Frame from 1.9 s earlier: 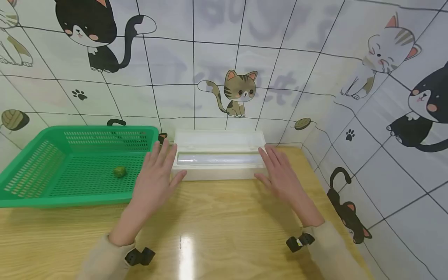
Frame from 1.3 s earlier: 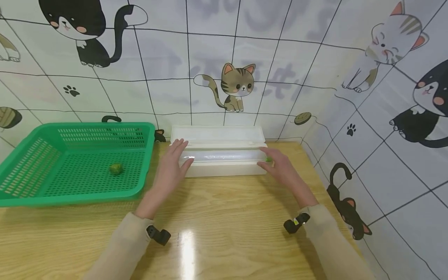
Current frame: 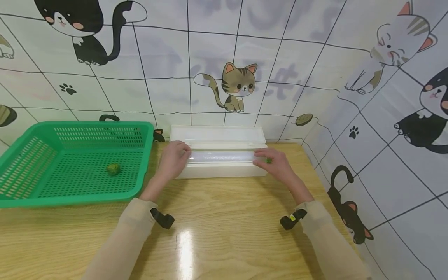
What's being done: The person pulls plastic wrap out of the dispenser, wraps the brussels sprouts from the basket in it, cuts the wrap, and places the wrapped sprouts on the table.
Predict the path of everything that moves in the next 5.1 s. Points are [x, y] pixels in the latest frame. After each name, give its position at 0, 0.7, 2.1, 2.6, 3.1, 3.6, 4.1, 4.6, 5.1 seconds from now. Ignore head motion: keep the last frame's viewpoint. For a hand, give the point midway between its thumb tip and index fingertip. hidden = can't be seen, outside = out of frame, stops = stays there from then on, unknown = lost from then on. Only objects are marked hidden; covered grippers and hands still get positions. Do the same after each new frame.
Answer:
clear plastic wrap sheet: [221, 157] [221, 155] [225, 144] [226, 141] [226, 141] [227, 140] [230, 141] [232, 147] [235, 156]
left hand: [193, 153] [192, 144] [191, 132] [190, 128] [191, 127] [190, 125] [190, 127] [190, 133] [190, 149]
right hand: [258, 159] [256, 158] [264, 136] [269, 133] [274, 134] [281, 134] [287, 137] [292, 147] [296, 161]

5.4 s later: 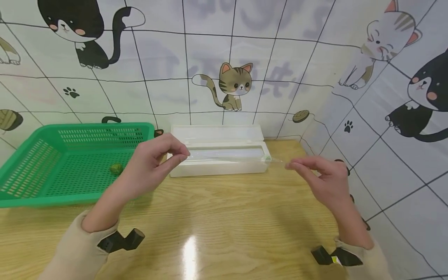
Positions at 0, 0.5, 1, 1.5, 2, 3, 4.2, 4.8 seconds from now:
clear plastic wrap sheet: [231, 158] [231, 170] [227, 193] [225, 194] [224, 197] [222, 198] stops
left hand: [188, 158] [187, 184] [190, 219] [194, 223] [199, 229] [193, 226] [115, 142] [118, 150]
right hand: [295, 166] [298, 186] [282, 219] [274, 225] [266, 229] [266, 230] [266, 231] [267, 234]

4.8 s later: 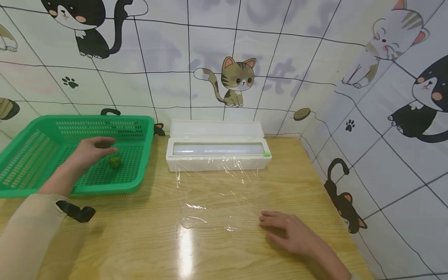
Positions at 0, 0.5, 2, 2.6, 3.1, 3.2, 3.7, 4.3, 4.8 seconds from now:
brussels sprout: [115, 162] [115, 162] [117, 163] [119, 145] [145, 150] [155, 156] [190, 180] [219, 199] [221, 199]
left hand: [118, 144] [118, 149] [120, 162] [125, 145] [153, 153] [160, 157] [196, 181] [226, 203] [228, 203]

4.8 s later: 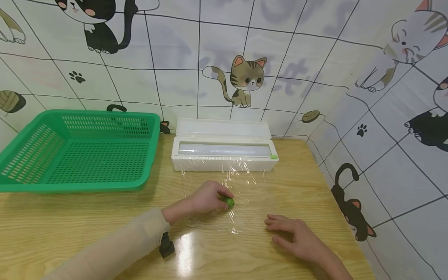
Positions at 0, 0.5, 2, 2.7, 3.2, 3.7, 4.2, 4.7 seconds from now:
clear plastic wrap sheet: [231, 194] [231, 194] [226, 195] [226, 191] [225, 187] stops
left hand: [233, 205] [230, 201] [196, 224] [192, 212] [191, 198] [191, 188] stops
right hand: [271, 235] [271, 235] [274, 232] [275, 214] [272, 193] [267, 184] [263, 183] [263, 183]

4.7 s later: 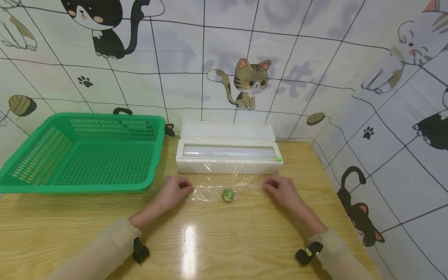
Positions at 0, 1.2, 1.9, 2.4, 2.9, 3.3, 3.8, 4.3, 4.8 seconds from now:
brussels sprout: [228, 194] [228, 196] [228, 186] [228, 181] [228, 180] [227, 179] [228, 178] [229, 182] [228, 183]
clear plastic wrap sheet: [228, 188] [230, 186] [229, 182] [228, 179] [228, 177] [228, 176] [229, 176] [238, 181] [246, 183]
left hand: [195, 189] [231, 198] [231, 187] [229, 182] [229, 180] [230, 181] [230, 179] [235, 176] [271, 158]
right hand: [267, 186] [234, 199] [231, 188] [231, 184] [231, 181] [231, 180] [233, 181] [265, 171] [283, 160]

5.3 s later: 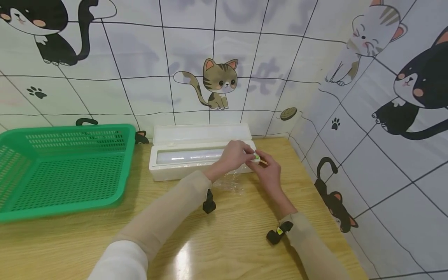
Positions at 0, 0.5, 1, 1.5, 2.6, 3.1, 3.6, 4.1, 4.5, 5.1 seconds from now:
green slide cutter: [255, 157] [256, 157] [254, 157] [252, 157] [196, 161] [180, 162] [162, 163] [159, 164] [155, 164] hidden
left hand: [258, 154] [258, 157] [256, 157] [252, 158] [197, 162] [182, 163] [163, 164] [159, 164] [156, 165] [169, 166]

